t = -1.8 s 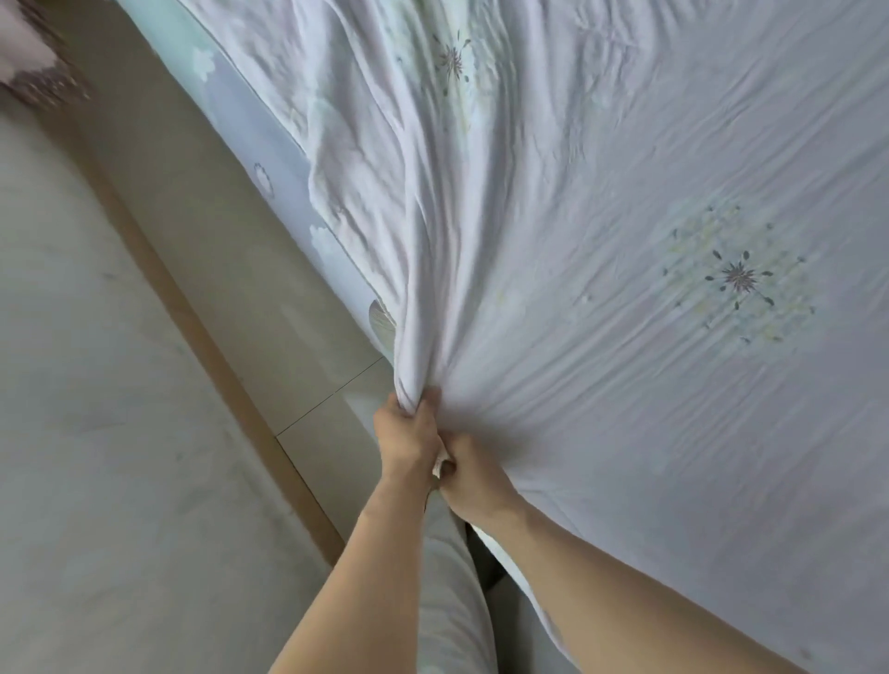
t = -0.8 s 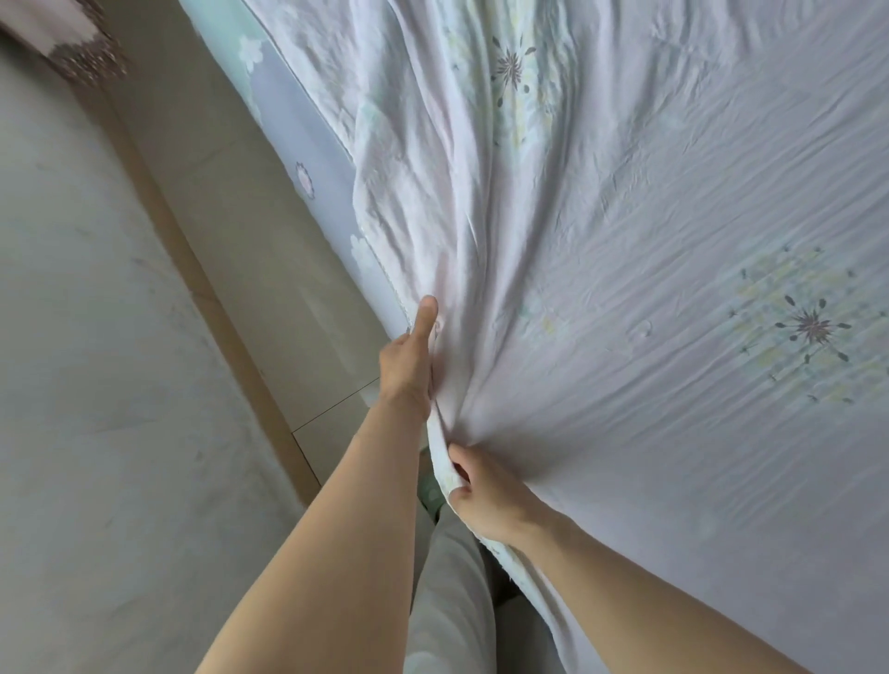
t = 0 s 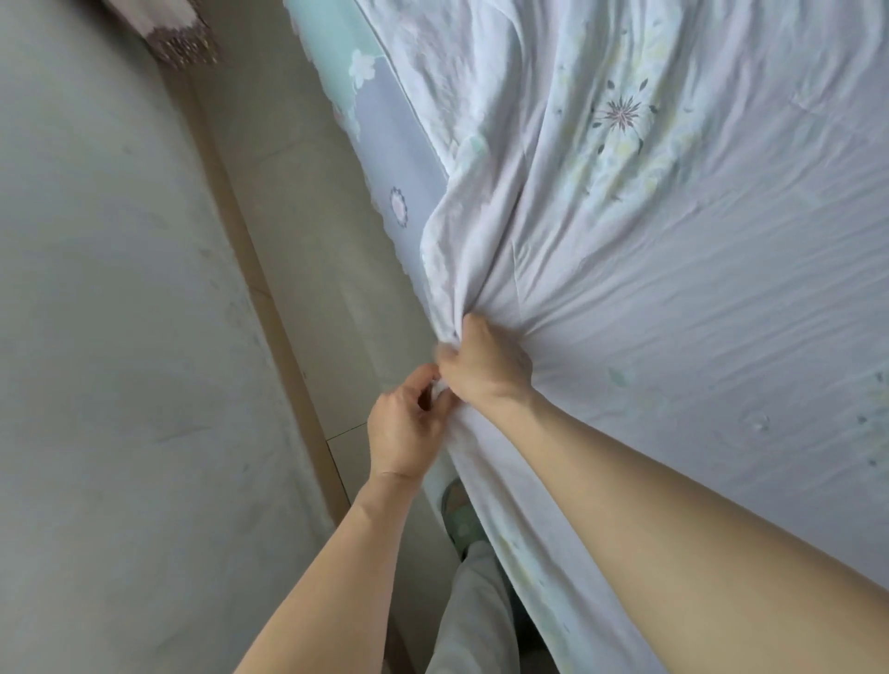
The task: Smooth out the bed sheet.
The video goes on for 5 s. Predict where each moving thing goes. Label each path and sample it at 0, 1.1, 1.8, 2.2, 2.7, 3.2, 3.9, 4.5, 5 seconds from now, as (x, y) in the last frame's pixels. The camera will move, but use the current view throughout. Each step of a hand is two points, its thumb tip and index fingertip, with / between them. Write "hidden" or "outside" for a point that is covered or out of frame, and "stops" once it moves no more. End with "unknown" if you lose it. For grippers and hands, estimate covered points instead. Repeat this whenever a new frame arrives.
lilac quilt with dandelion print: (681, 278) (577, 113) (556, 28) outside outside outside outside outside outside
left hand: (454, 380)/(444, 397) (385, 257)/(392, 250) (291, 132)/(299, 143) (315, 111)/(322, 117) outside/(369, 44) (284, 6)/(274, 27) outside outside outside
right hand: (440, 338)/(461, 342) (407, 210)/(406, 223) (347, 216)/(360, 217) (307, 75)/(347, 92) (338, 92)/(334, 82) outside outside outside outside

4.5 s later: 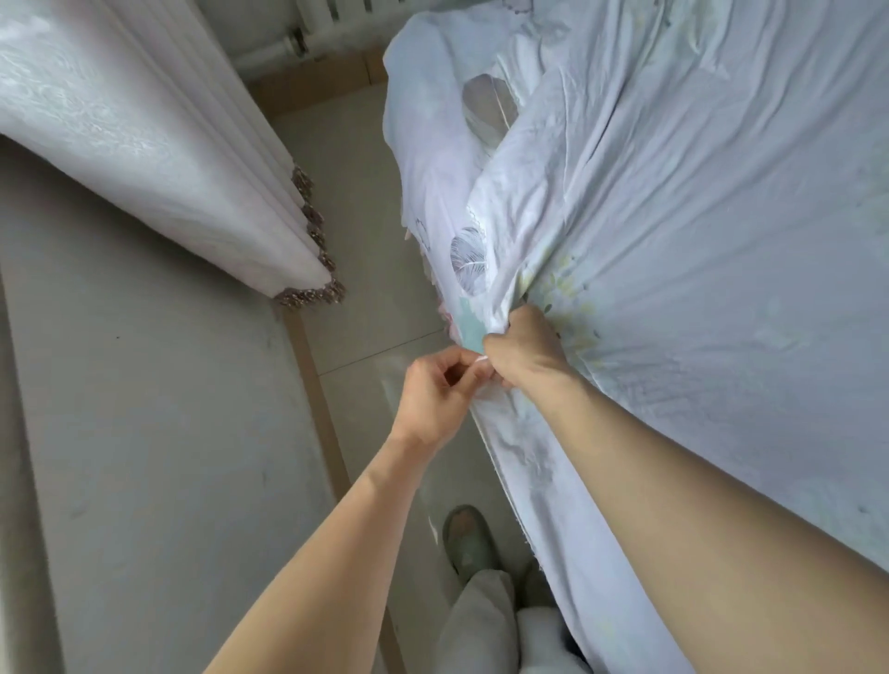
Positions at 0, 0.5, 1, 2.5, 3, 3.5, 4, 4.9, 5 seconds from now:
lilac quilt with dandelion print: (708, 278) (729, 217) (677, 113) outside (673, 46) (668, 32) (662, 13) outside outside
pastel patterned bed sheet: (438, 167) (438, 167) (438, 167) (438, 167) (453, 89) (444, 94) (440, 73) (375, 90) (375, 90)
left hand: (488, 357)/(493, 377) (447, 217)/(452, 224) (477, 225)/(493, 221) (465, 41)/(466, 72) (434, 53)/(445, 51) (397, 29)/(400, 34) (414, 11)/(403, 18) outside outside
right hand: (488, 343)/(490, 346) (491, 341)/(507, 342) (480, 194)/(480, 200) outside (510, 102)/(535, 64) (514, 93)/(530, 87) (498, 73)/(494, 80) outside (385, 60)/(427, 11)

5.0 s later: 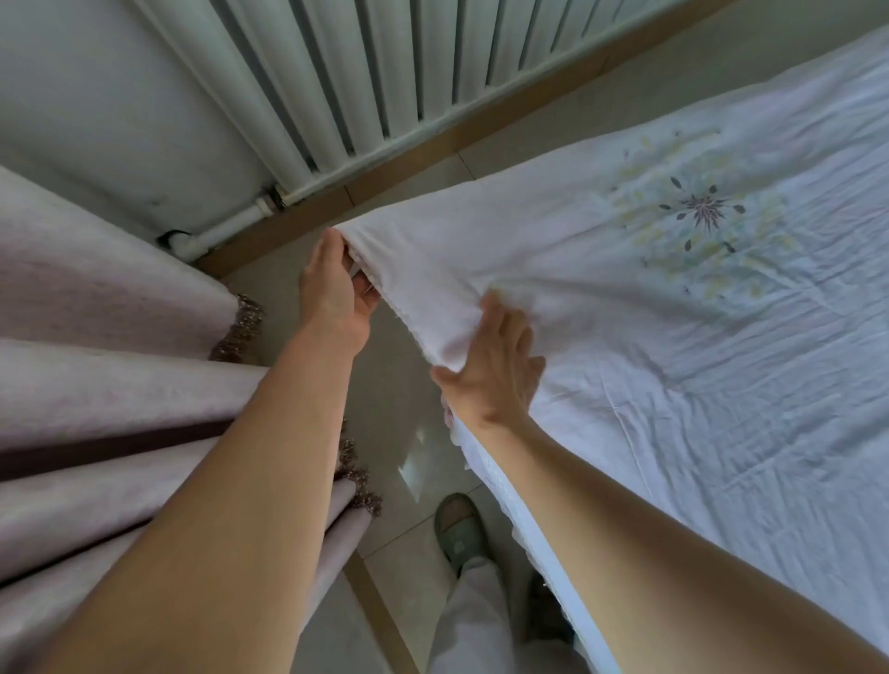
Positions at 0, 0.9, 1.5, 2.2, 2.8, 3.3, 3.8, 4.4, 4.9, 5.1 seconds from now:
lilac quilt with dandelion print: (694, 320) (698, 284) (776, 239) (820, 151) (810, 74) (850, 51) outside outside outside outside
left hand: (337, 231)/(359, 229) (373, 208)/(391, 208) (528, 161)/(493, 241) (496, 104)/(489, 100) (597, 32)/(566, 96) (588, 48)/(597, 47) outside/(672, 52) outside/(737, 19) outside/(759, 0) outside
right hand: (448, 361)/(490, 296) (503, 233)/(485, 255) (487, 251)/(485, 246) (543, 120)/(538, 141) (535, 87)/(525, 83) outside/(656, 31) (656, 3)/(636, 17) (774, 7)/(765, 16) outside outside

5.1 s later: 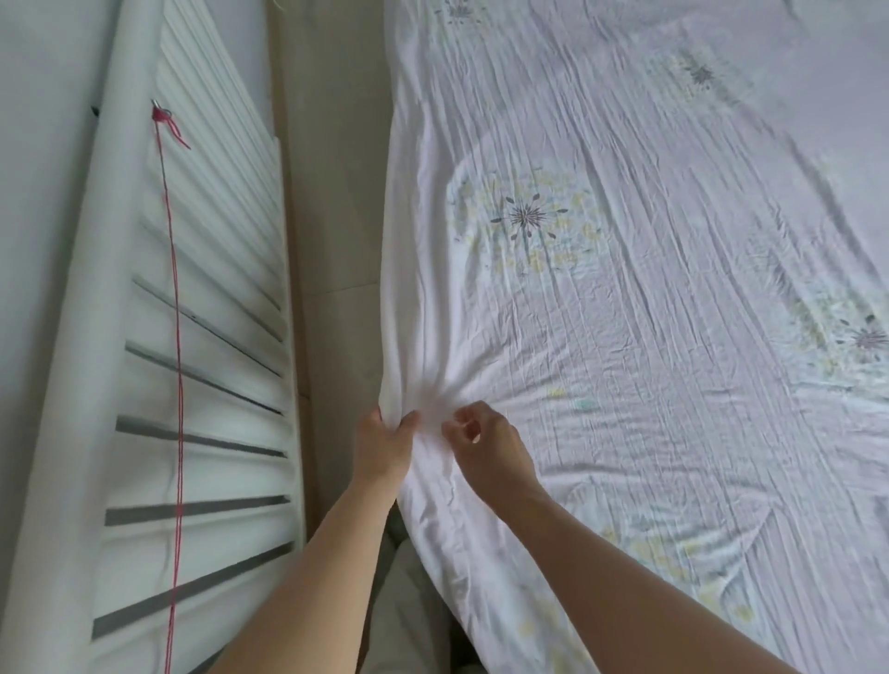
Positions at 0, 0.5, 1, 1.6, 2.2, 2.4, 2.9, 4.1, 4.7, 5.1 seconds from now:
lilac quilt with dandelion print: (653, 306) (602, 248) (606, 231) (565, 127) (532, 54) (531, 38) (511, 10) outside outside outside
left hand: (418, 410)/(408, 409) (416, 328)/(442, 354) (409, 303)/(397, 304) (419, 155)/(411, 202) (393, 146)/(407, 164) (373, 83)/(402, 127) (384, 94)/(383, 93) (354, 36)/(349, 45) outside/(367, 11) outside
right hand: (447, 419)/(453, 421) (442, 370)/(441, 378) (434, 257)/(449, 258) (419, 254)/(413, 258) (402, 141)/(410, 143) (405, 144)/(391, 146) (392, 49)/(405, 68) (381, 58)/(374, 62) outside/(361, 0) (359, 0)/outside

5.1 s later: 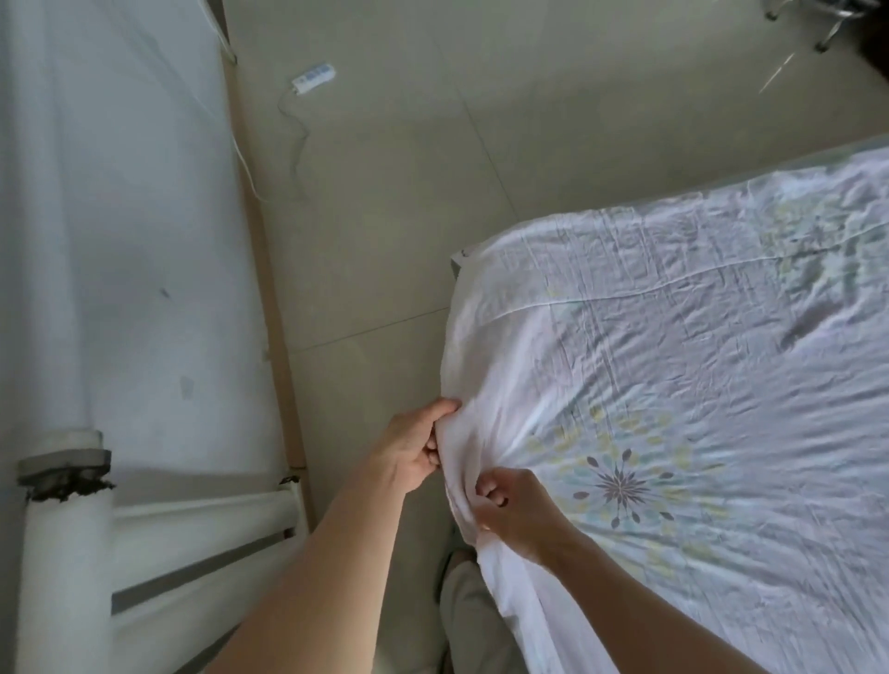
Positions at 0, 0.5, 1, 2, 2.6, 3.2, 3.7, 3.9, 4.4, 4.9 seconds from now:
lilac quilt with dandelion print: (681, 403) (655, 325) (649, 303) (669, 248) (799, 238) (860, 258) (809, 258) (804, 267) (882, 243) outside
left hand: (461, 405)/(449, 420) (440, 379)/(441, 381) (462, 250)/(464, 239) (477, 234)/(482, 232) (622, 209)/(614, 212) (715, 208)/(692, 199) (683, 197)/(669, 196) (681, 202)/(672, 203) (779, 183)/(765, 184) (793, 177)/(790, 173)
right hand: (483, 509)/(489, 516) (450, 335)/(461, 331) (450, 338)/(440, 327) (524, 214)/(525, 202) (652, 184)/(647, 226) (657, 190)/(649, 206) (651, 191)/(643, 195) (656, 173)/(657, 206) (741, 181)/(757, 197) (761, 169)/(771, 174)

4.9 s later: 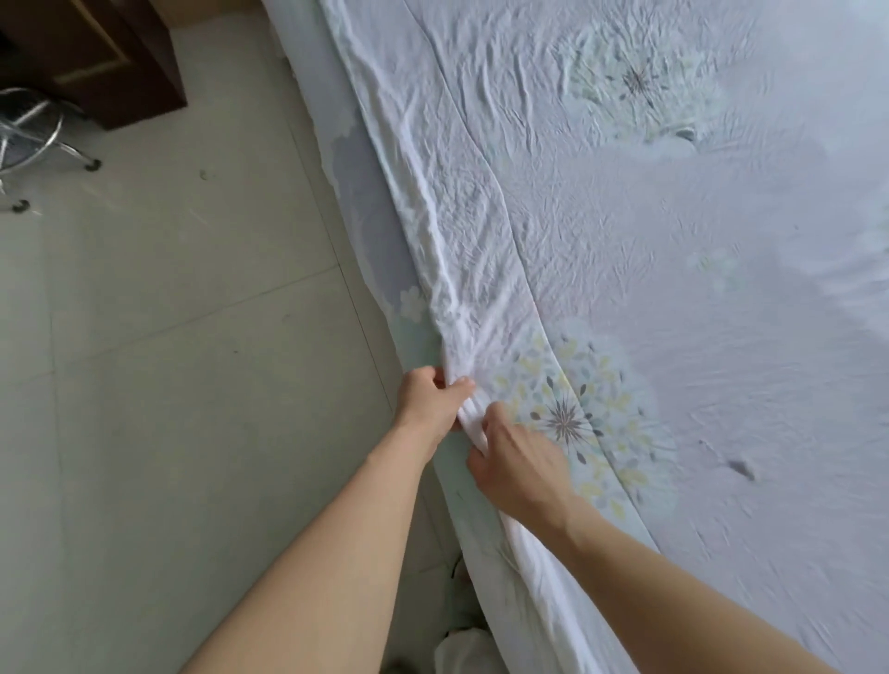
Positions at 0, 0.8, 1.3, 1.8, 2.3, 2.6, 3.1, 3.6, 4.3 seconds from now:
lilac quilt with dandelion print: (667, 278) (593, 184) (531, 114) (472, 30) outside outside outside outside outside
left hand: (470, 381)/(465, 385) (425, 257)/(418, 263) (369, 179)/(365, 199) (366, 67)/(352, 91) (351, 62)/(344, 76) (333, 10)/(327, 28) outside outside outside
right hand: (479, 442)/(490, 430) (420, 292)/(432, 274) (382, 227)/(393, 221) (375, 133)/(376, 127) (342, 79)/(357, 69) (346, 59)/(343, 50) (321, 5)/outside outside outside

